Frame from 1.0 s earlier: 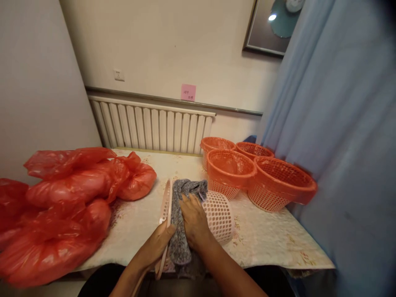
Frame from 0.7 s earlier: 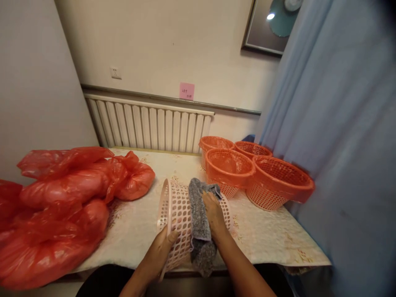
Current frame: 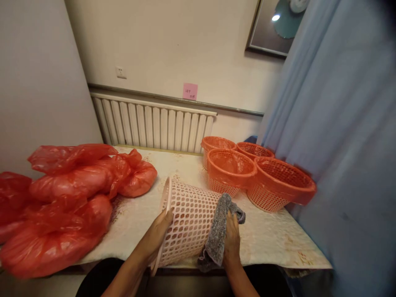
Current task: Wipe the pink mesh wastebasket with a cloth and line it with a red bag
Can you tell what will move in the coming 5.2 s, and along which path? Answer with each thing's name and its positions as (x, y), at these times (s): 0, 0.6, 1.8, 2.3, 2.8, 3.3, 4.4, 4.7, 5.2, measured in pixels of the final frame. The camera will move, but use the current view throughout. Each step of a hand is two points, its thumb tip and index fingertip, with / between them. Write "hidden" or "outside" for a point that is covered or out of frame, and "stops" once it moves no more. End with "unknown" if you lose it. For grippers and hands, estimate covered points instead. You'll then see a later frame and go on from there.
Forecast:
pink mesh wastebasket: (189, 223) (194, 218) (189, 215) (190, 214) (192, 221) (189, 224) (191, 217) (187, 217) (186, 216)
gray cloth: (220, 228) (181, 214) (195, 217) (185, 213) (186, 218) (215, 221) (189, 216) (213, 217) (209, 219)
left hand: (172, 211)/(182, 208) (172, 216)/(180, 207) (176, 227)/(185, 216) (178, 243)/(184, 230) (179, 209)/(188, 204) (183, 212)/(190, 208) (176, 220)/(186, 214) (177, 223)/(188, 217) (177, 224)/(187, 218)
right hand: (220, 225)/(219, 212) (177, 227)/(171, 211) (191, 241)/(184, 226) (183, 204)/(176, 194) (186, 214)/(180, 204) (218, 213)/(213, 202) (189, 205)/(183, 192) (215, 206)/(211, 194) (204, 238)/(202, 221)

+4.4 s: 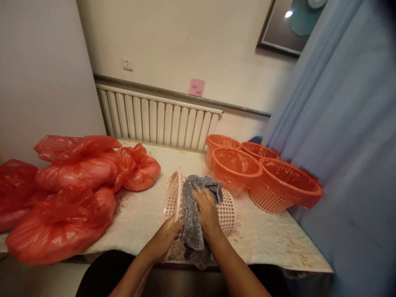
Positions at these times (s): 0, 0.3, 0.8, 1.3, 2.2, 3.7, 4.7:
gray cloth: (195, 213) (218, 216) (215, 217) (192, 211) (225, 225) (218, 219) (215, 211)
left hand: (184, 217)/(192, 211) (185, 220)/(194, 214) (184, 221)/(194, 215) (184, 229)/(193, 220) (183, 207)/(191, 206) (188, 223)/(195, 216) (186, 229)/(193, 221)
right hand: (195, 202)/(189, 189) (220, 205)/(217, 192) (209, 236)/(208, 219) (191, 200)/(184, 188) (227, 219)/(225, 206) (212, 231)/(212, 213) (220, 201)/(215, 190)

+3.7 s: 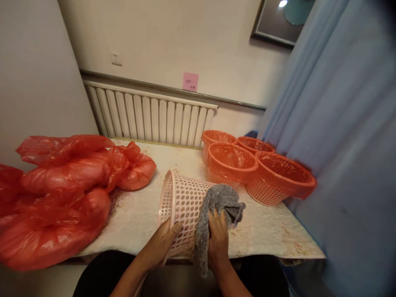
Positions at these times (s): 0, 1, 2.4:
pink mesh wastebasket: (189, 211) (190, 210) (197, 207)
gray cloth: (213, 214) (211, 207) (195, 202)
left hand: (183, 220)/(190, 213) (181, 227)/(188, 218) (182, 206)/(182, 200)
right hand: (209, 226)/(208, 209) (216, 197)/(210, 186) (181, 209)/(179, 192)

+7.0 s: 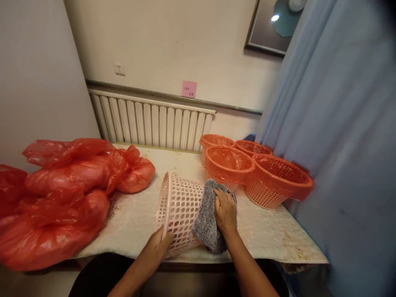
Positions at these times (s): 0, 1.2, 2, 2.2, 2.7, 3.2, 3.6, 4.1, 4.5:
gray cloth: (210, 216) (206, 214) (190, 212) (187, 218) (191, 218) (216, 225) (195, 218) (201, 216) (217, 219)
left hand: (175, 227)/(183, 221) (178, 218)/(182, 214) (176, 228)/(182, 224) (178, 236)/(183, 233) (182, 209)/(187, 204) (185, 218)/(191, 214) (185, 225)/(191, 218) (184, 231)/(190, 221) (183, 226)/(190, 218)
right hand: (218, 197)/(213, 189) (210, 194)/(205, 185) (179, 212)/(171, 197) (182, 197)/(175, 186) (196, 202)/(189, 191) (224, 214)/(221, 202) (187, 222)/(177, 206) (202, 194)/(196, 186) (225, 203)/(220, 194)

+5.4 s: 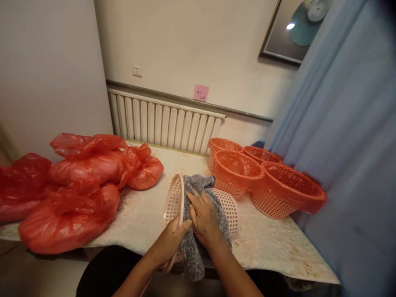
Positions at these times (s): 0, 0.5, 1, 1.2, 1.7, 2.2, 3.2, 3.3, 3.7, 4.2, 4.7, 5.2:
gray cloth: (200, 218) (223, 224) (212, 218) (204, 217) (202, 219) (219, 224) (203, 219) (202, 219) (222, 221) (215, 219) (203, 218) (206, 220)
left hand: (192, 216)/(195, 206) (193, 221)/(197, 214) (194, 225)/(199, 217) (193, 230)/(197, 220) (195, 228)/(200, 220) (197, 216)/(202, 212) (196, 223)/(201, 216) (196, 223)/(201, 217) (195, 224)/(201, 218) (196, 225)/(203, 217) (196, 238)/(201, 228) (198, 214)/(202, 205)
right hand: (194, 205)/(186, 192) (231, 212)/(227, 200) (206, 230)/(200, 212) (198, 216)/(189, 200) (201, 210)/(194, 196) (223, 210)/(218, 197) (199, 211)/(190, 196) (202, 206)/(194, 193) (228, 207)/(223, 197) (210, 235)/(205, 217) (203, 204)/(195, 192) (209, 208)/(201, 195)

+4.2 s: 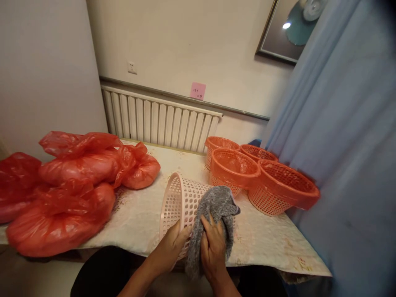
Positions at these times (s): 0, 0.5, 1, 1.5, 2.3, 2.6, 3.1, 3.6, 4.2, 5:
gray cloth: (212, 218) (199, 217) (203, 219) (223, 224) (207, 219) (220, 220) (211, 217) (203, 219) (221, 221) (200, 215)
left hand: (193, 224)/(199, 216) (192, 237)/(198, 227) (195, 212)/(199, 203) (196, 220)/(200, 213) (194, 224)/(198, 216) (193, 227)/(198, 216) (193, 229)/(199, 218) (192, 240)/(197, 227) (191, 225)/(195, 214) (189, 225)/(194, 214)
right hand: (207, 233)/(202, 216) (199, 203)/(191, 191) (206, 207)/(198, 194) (230, 219)/(227, 206) (210, 203)/(203, 192) (227, 209)/(222, 198) (207, 231)/(201, 215) (205, 198)/(197, 188) (228, 209)/(224, 198) (193, 217)/(184, 200)

